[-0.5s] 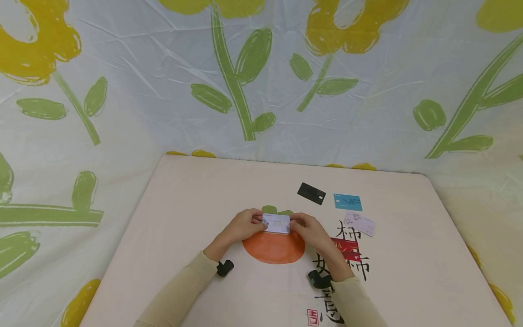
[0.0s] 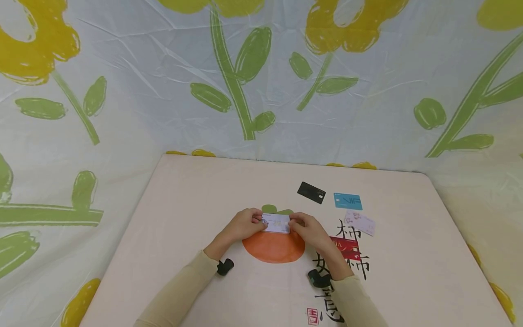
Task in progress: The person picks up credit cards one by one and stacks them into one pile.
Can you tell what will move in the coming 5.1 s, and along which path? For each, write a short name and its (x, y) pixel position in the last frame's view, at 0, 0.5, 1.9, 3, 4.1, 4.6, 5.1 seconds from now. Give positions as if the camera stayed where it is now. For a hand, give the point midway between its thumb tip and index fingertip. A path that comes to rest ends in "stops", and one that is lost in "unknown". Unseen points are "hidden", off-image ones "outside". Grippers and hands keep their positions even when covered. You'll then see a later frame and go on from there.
left hand: (274, 220) (274, 220) (273, 219) (295, 192) (309, 186) stops
right hand: (298, 220) (297, 220) (298, 221) (322, 204) (332, 196) stops

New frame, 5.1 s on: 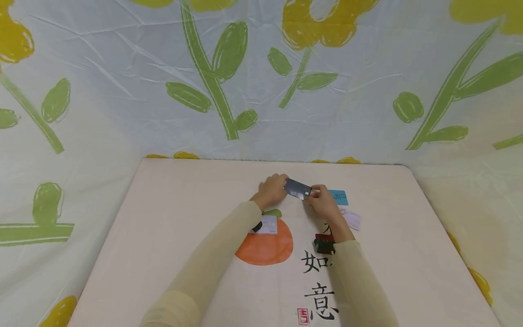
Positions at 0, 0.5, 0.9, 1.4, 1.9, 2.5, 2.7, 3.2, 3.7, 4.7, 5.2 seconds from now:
black card: (297, 189) (298, 190) (296, 190) (289, 193) (276, 200) (264, 209) (261, 212) (262, 217) (261, 221) stops
left hand: (295, 184) (295, 185) (294, 185) (287, 189) (273, 197) (260, 207) (257, 211) (258, 216) (258, 220) stops
right hand: (318, 192) (317, 192) (316, 192) (310, 194) (297, 200) (285, 207) (283, 209) (283, 214) (282, 218) stops

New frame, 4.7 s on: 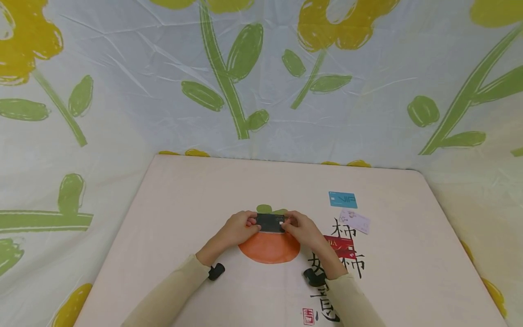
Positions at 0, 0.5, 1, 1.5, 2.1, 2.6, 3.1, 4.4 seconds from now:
left hand: (267, 221) (268, 221) (267, 222) (268, 222) (278, 211) (310, 203) (331, 198) (337, 198)
right hand: (291, 221) (292, 221) (292, 221) (292, 221) (302, 215) (332, 202) (360, 194) (364, 199)

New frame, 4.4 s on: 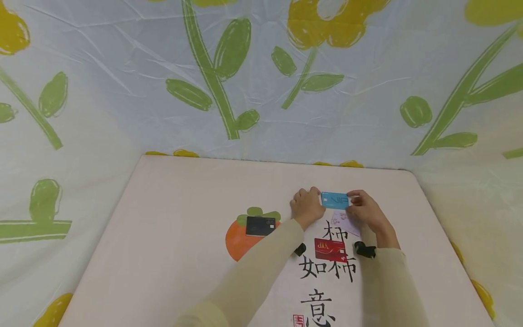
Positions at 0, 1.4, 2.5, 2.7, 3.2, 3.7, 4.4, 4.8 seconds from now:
blue card: (334, 201) (329, 196) (286, 201) (276, 203) (260, 211) (259, 218) (260, 225) (260, 225)
left hand: (329, 200) (329, 196) (284, 200) (274, 203) (257, 212) (256, 220) (258, 226) (258, 229)
right hand: (357, 201) (351, 195) (310, 197) (301, 200) (285, 207) (283, 214) (284, 221) (282, 222)

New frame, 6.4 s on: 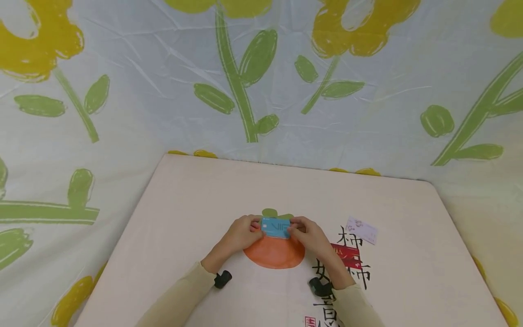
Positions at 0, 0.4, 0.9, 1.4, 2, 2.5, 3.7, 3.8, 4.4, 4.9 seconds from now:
pale pink floral card: (362, 231) (362, 231) (362, 231) (362, 231) (364, 228) (363, 227) (355, 221) (351, 220) (312, 218) (287, 218)
left hand: (272, 226) (289, 217) (335, 217) (354, 221) (360, 221) (359, 224) (352, 216) (349, 216) (312, 215) (285, 218)
right hand: (298, 225) (313, 219) (344, 219) (376, 225) (385, 233) (386, 234) (380, 219) (377, 219) (337, 219) (311, 218)

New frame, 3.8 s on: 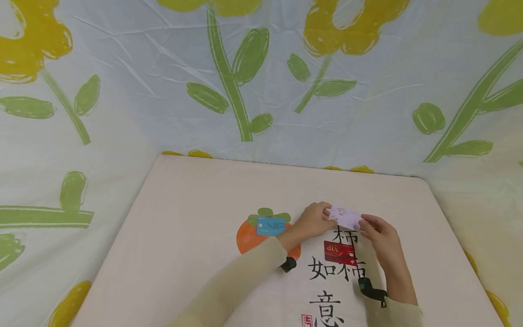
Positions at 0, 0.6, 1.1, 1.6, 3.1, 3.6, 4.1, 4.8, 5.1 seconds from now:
pale pink floral card: (345, 218) (306, 217) (281, 218) (272, 219) (270, 227) stops
left hand: (343, 214) (306, 214) (280, 217) (271, 219) (270, 229) (270, 229) (267, 225) (285, 225) (309, 232)
right hand: (371, 217) (332, 217) (306, 216) (297, 217) (293, 224) (293, 225) (295, 223) (315, 226) (334, 231)

